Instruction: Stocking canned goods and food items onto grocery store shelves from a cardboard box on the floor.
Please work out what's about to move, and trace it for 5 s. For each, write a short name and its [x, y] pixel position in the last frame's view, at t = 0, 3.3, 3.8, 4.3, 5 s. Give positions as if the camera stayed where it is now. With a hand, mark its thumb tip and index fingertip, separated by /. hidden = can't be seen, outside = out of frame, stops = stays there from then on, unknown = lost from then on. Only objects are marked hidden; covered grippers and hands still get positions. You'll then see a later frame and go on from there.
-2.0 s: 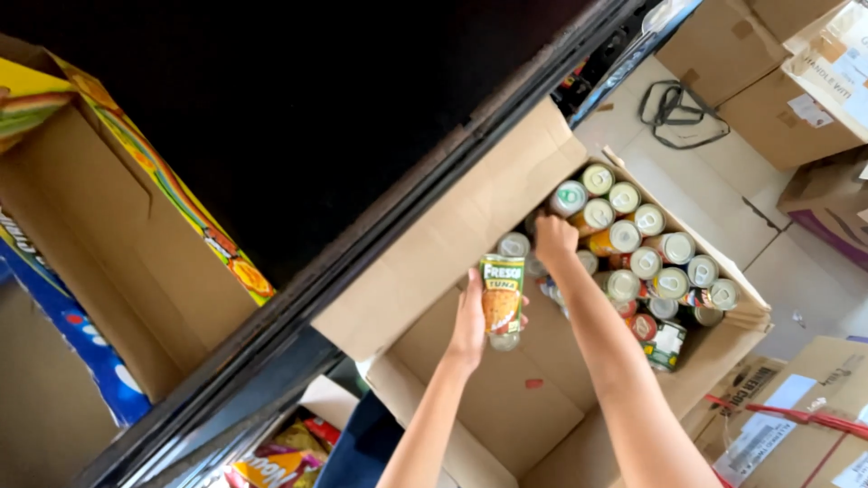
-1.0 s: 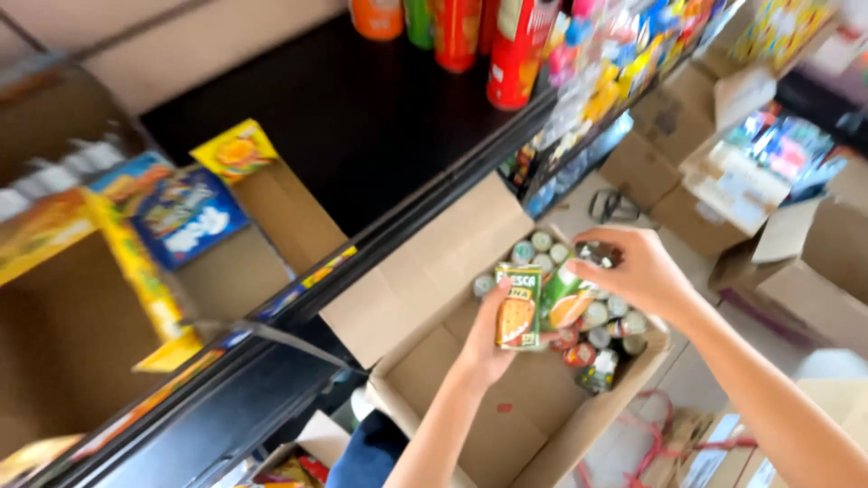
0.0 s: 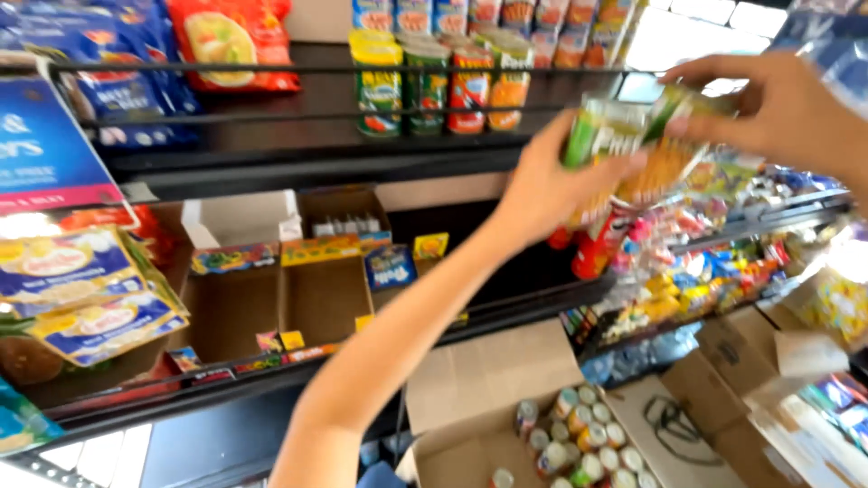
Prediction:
green Fresca tuna can: [674, 146] [530, 95] [530, 95] hidden hidden
right hand: [677, 139]/[666, 93] [551, 19]/[541, 33] [576, 55]/[568, 69] [680, 211]/[678, 211] [618, 430]/[619, 429]

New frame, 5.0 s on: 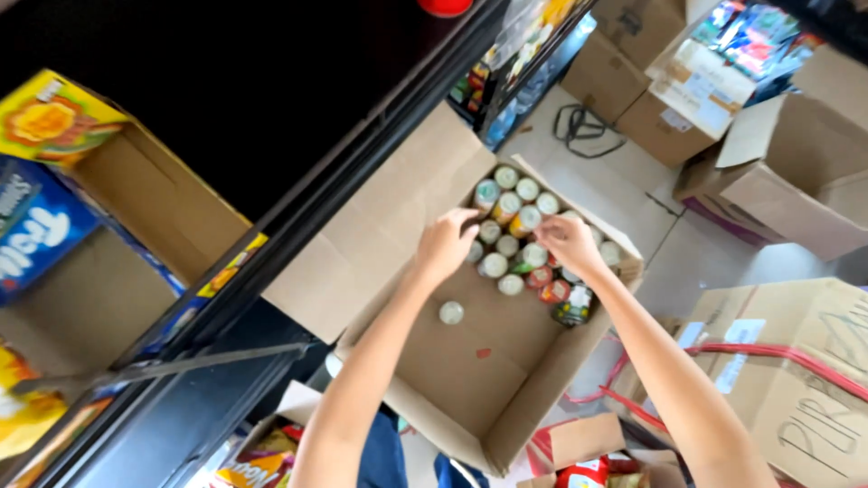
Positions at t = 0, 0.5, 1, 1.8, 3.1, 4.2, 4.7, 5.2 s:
white and yellow tuna can: [486, 195] [486, 195] [482, 196] [456, 229] [455, 225] hidden hidden hidden
white and yellow tuna can: hidden hidden hidden [471, 201] [506, 189] hidden hidden hidden
left hand: [478, 226]/[477, 214] [456, 241]/[453, 211] [450, 234]/[443, 208] [450, 209]/[460, 213] [432, 193]/[457, 201] unknown
right hand: [539, 236]/[539, 232] [512, 216]/[514, 201] [482, 206]/[487, 174] [475, 199]/[478, 197] [510, 189]/[518, 166] unknown

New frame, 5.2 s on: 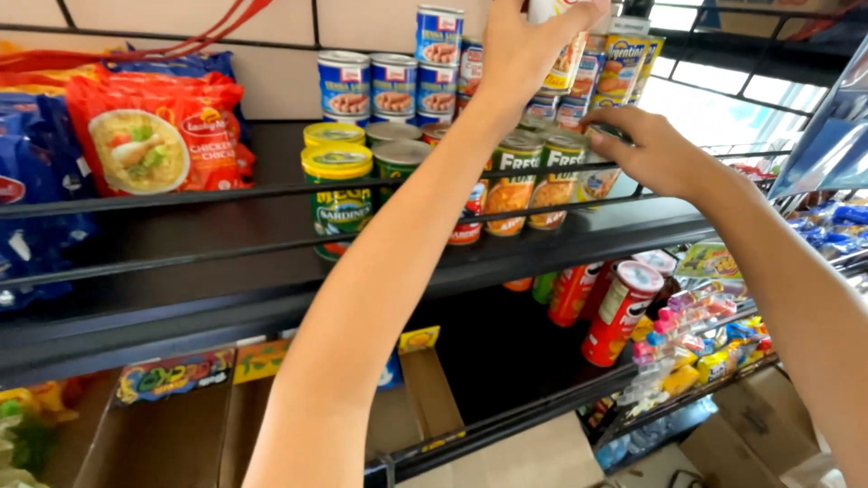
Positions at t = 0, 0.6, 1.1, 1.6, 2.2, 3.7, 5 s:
white and yellow tuna can: [562, 41] [596, 78] [582, 102] hidden hidden hidden hidden
white and yellow tuna can: [599, 163] [591, 190] [591, 190] [591, 190] [591, 190] [591, 190] hidden
left hand: [600, 5]/[582, 1] [626, 66]/[603, 39] [590, 126]/[599, 81] [590, 126]/[580, 124] [602, 142]/[595, 136] unknown
right hand: [595, 138]/[588, 120] [642, 112]/[626, 122] [638, 123]/[628, 121] [640, 129]/[627, 125] [637, 128]/[623, 126] [623, 237]/[644, 190] outside

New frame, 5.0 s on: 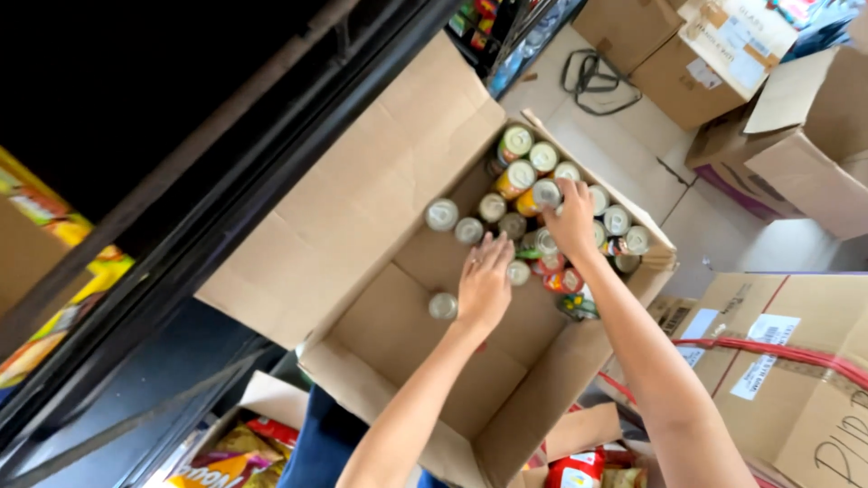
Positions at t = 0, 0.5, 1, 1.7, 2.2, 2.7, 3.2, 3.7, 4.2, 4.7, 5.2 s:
yellow 555 sardines can: [515, 179] [518, 174] [523, 199] [454, 239] [449, 237] [450, 242] [462, 264] [487, 353] [581, 482] hidden hidden
red and yellow 555 sardines can: hidden hidden [499, 168] [482, 167] [485, 169] [486, 166] [534, 249] [574, 351] outside hidden hidden
left hand: [504, 272]/[509, 243] [502, 264]/[495, 230] [492, 227]/[475, 197] [421, 205]/[478, 223] [413, 204]/[469, 216] [413, 212]/[468, 224] [418, 218]/[484, 238] [421, 305]/[548, 316] outside unknown
right hand: [545, 206]/[556, 181] [512, 179]/[541, 150] [531, 193]/[547, 177] [497, 189]/[498, 186] [490, 189]/[490, 194] [503, 177]/[494, 163] [565, 237]/[538, 195] [609, 345]/[567, 283] outside unknown

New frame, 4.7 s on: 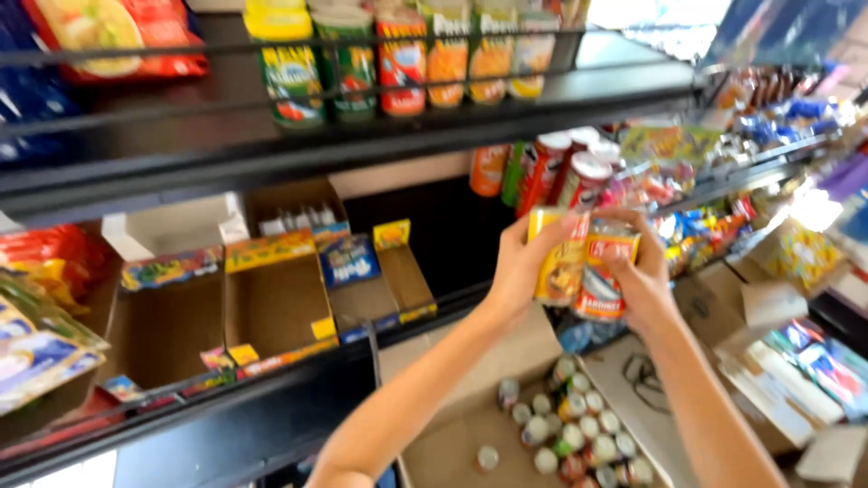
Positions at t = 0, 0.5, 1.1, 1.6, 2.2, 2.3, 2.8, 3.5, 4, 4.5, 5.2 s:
yellow 555 sardines can: [559, 258] outside outside [503, 1] [513, 14] [515, 17] [511, 19] [515, 40] [529, 40] stops
red and yellow 555 sardines can: [606, 271] outside outside [567, 40] [564, 42] [566, 45] [564, 48] [556, 51] [566, 43] stops
left hand: [566, 221]/[575, 222] outside outside [571, 32]/[568, 22] [576, 28]/[567, 18] [579, 23]/[565, 13] [581, 42]/[553, 17] [567, 35]/[556, 28] unknown
right hand: [612, 239]/[605, 214] outside outside [592, 33]/[577, 31] outside/[576, 16] [587, 6]/[581, 22] [586, 21]/[589, 25] [590, 21]/[584, 25] [592, 16]/[597, 38] [581, 198]/[578, 184] [572, 372]/[575, 364]

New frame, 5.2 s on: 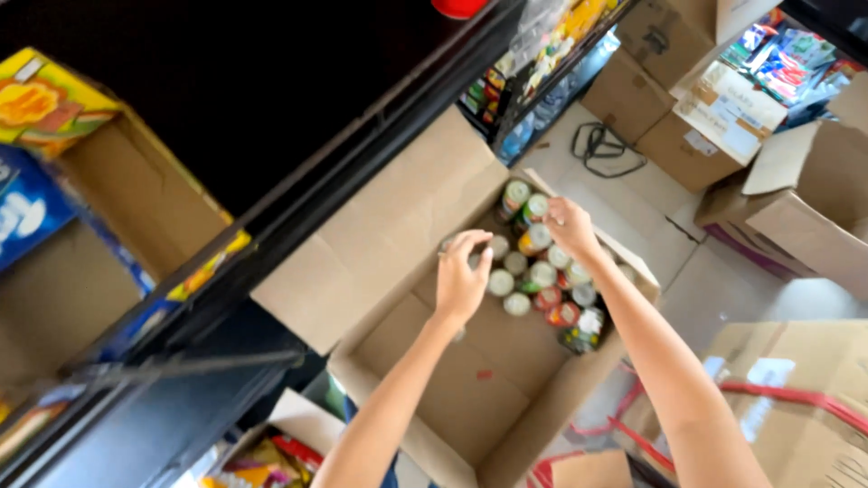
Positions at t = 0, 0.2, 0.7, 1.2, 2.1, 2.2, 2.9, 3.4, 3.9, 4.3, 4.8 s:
green 555 sardines can: [514, 198] [514, 198] [518, 190] [488, 220] [476, 225] [481, 220] hidden hidden hidden hidden hidden
green 555 sardines can: [534, 209] [534, 209] [534, 209] [534, 209] [548, 177] [565, 171] hidden hidden hidden hidden hidden
left hand: [489, 249]/[488, 238] [486, 238]/[483, 211] [493, 228]/[490, 203] [500, 224]/[502, 224] [461, 204]/[489, 211] [466, 195]/[494, 202] unknown
right hand: [544, 218]/[545, 205] [511, 211]/[522, 188] [513, 194]/[531, 165] [509, 186]/[511, 197] [552, 182]/[574, 158] [575, 173]/[591, 146] unknown

